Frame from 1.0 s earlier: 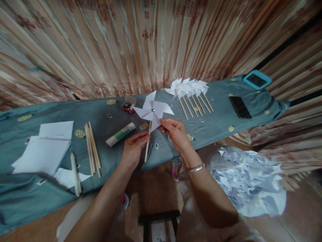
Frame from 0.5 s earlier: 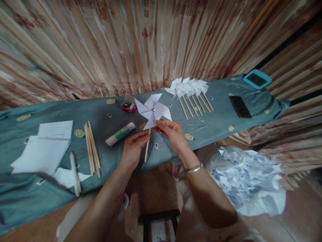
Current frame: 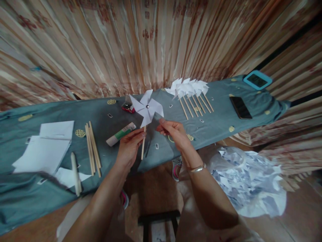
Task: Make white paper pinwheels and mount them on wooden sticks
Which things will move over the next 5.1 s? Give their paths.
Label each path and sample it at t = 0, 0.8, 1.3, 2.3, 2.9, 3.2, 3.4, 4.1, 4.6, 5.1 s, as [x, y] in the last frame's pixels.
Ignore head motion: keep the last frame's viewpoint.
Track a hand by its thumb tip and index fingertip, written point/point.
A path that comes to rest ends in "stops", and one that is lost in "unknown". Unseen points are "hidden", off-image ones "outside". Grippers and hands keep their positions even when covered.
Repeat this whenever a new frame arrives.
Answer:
white paper pinwheel on a wooden stick: [147, 108] [161, 117] [158, 115] [156, 114] [155, 113] [149, 108] [140, 104] [155, 88] [170, 92] [173, 93]
left hand: [149, 133]/[145, 130] [158, 140]/[154, 137] [157, 138]/[152, 136] [156, 138]/[151, 135] [155, 137]/[151, 134] [151, 133]/[147, 130] [147, 131]/[143, 129] [143, 130]/[140, 125] [141, 131]/[138, 126] [144, 132]/[141, 126]
right hand: [160, 118]/[158, 129] [173, 111]/[172, 117] [170, 113]/[171, 121] [164, 117]/[165, 123] [159, 118]/[159, 126] [150, 127]/[154, 135] [142, 137]/[146, 141] [157, 122]/[159, 127] [176, 110]/[180, 109] [179, 110]/[183, 106]

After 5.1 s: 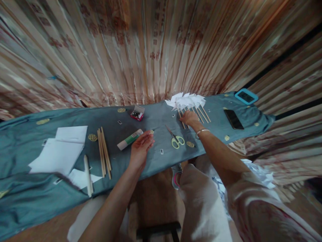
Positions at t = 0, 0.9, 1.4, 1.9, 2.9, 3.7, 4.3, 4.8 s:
white square paper sheet: [57, 157] [57, 157] [57, 157] [57, 157] [62, 154] [59, 155] [86, 154] [157, 151]
left hand: [155, 137]/[150, 132] [148, 151]/[146, 155] unknown
right hand: [181, 119]/[185, 116] [151, 139]/[150, 133] [149, 141]/[147, 135] [149, 141]/[149, 135] [149, 140]/[148, 135] [149, 140]/[147, 136] [153, 139]/[150, 134] [172, 153]/[162, 143]

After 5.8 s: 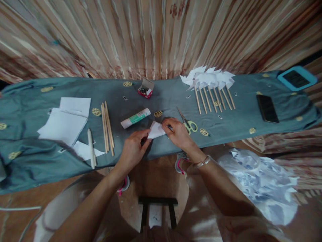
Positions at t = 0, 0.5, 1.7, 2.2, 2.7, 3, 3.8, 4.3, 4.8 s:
white square paper sheet: [156, 130] [155, 130] [157, 128] [159, 129] [158, 130] [157, 130] [156, 129] [161, 137] [157, 140]
left hand: [150, 139]/[151, 132] [151, 139]/[152, 132] [159, 147]/[159, 134] [158, 149]/[158, 136] [146, 154]/[147, 143] [145, 151]/[147, 143] [154, 143]/[163, 136] [154, 146]/[159, 143] [151, 148]/[153, 145]
right hand: [163, 126]/[161, 128] [163, 125]/[160, 128] [161, 125]/[160, 126] [164, 129]/[168, 119] [175, 128]/[171, 123] [169, 130]/[168, 126] [164, 142]/[161, 141] [173, 142]/[163, 136] [166, 141]/[166, 145]

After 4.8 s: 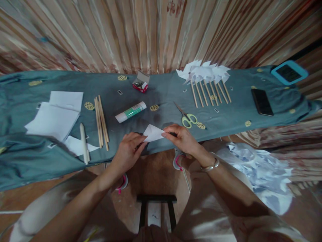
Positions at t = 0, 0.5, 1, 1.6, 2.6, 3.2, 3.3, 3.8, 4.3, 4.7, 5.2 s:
white square paper sheet: [153, 133] [153, 135] [152, 130] [151, 131] [153, 131] [156, 132] [155, 133] [153, 134] [152, 136] [151, 135] [150, 124]
left hand: [147, 142]/[149, 139] [147, 142]/[148, 147] [153, 148]/[159, 137] [158, 155]/[159, 138] [157, 155]/[158, 138] [153, 154]/[156, 139] [149, 156]/[152, 140] [137, 161]/[140, 145] [137, 162]/[138, 145] [139, 160]/[137, 143] [139, 121]/[141, 126]
right hand: [162, 134]/[162, 138] [161, 133]/[162, 138] [160, 131]/[162, 135] [160, 131]/[162, 135] [160, 137]/[161, 134] [165, 136]/[165, 132] [167, 135]/[167, 132] [174, 132]/[168, 131] [164, 136]/[163, 133] [164, 135]/[163, 137] [168, 124]/[164, 126]

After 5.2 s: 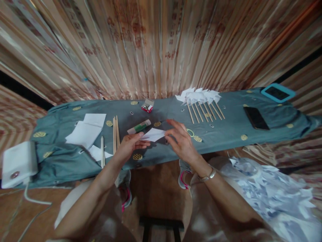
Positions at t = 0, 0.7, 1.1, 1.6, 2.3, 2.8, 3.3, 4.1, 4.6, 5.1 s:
white square paper sheet: [153, 135] [154, 133] [156, 129] [158, 121] [161, 127] [156, 121] [158, 122] [145, 114] stops
green-handled scissors: [189, 132] [189, 132] [184, 132] [180, 130] [179, 117] [178, 113] [178, 116] [159, 137] stops
left hand: [145, 133]/[147, 138] [154, 137]/[151, 146] [153, 131]/[151, 135] [155, 122]/[154, 125] [159, 128]/[156, 128] [154, 123]/[151, 123] [156, 121]/[155, 121] [143, 114]/[144, 117] stops
right hand: [166, 136]/[163, 137] [166, 136]/[163, 137] [186, 128]/[183, 127] [182, 133]/[182, 130] [170, 122]/[177, 117] [170, 116]/[173, 114] [168, 118]/[174, 116] [154, 142]/[154, 142] stops

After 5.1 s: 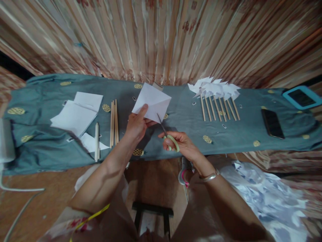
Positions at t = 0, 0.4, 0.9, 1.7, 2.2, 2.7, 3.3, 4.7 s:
white square paper sheet: [152, 103] [151, 103] [154, 105] [155, 105] [155, 106] [155, 107] [151, 107] [165, 118]
green-handled scissors: [166, 134] [165, 134] [166, 133] [166, 132] [166, 132] [165, 132] [183, 125] [183, 120]
left hand: [150, 103]/[150, 105] [150, 102]/[149, 105] [153, 104]/[151, 107] [154, 105]/[152, 108] [154, 106]/[153, 109] [153, 107]/[152, 109] [150, 107]/[147, 108] [170, 125]/[165, 121]
right hand: [163, 141]/[160, 140] [161, 144]/[160, 140] [160, 143]/[159, 139] [160, 142]/[160, 139] [160, 143]/[161, 139] [159, 142]/[161, 139] [179, 130]/[176, 130] [171, 124]/[176, 120]

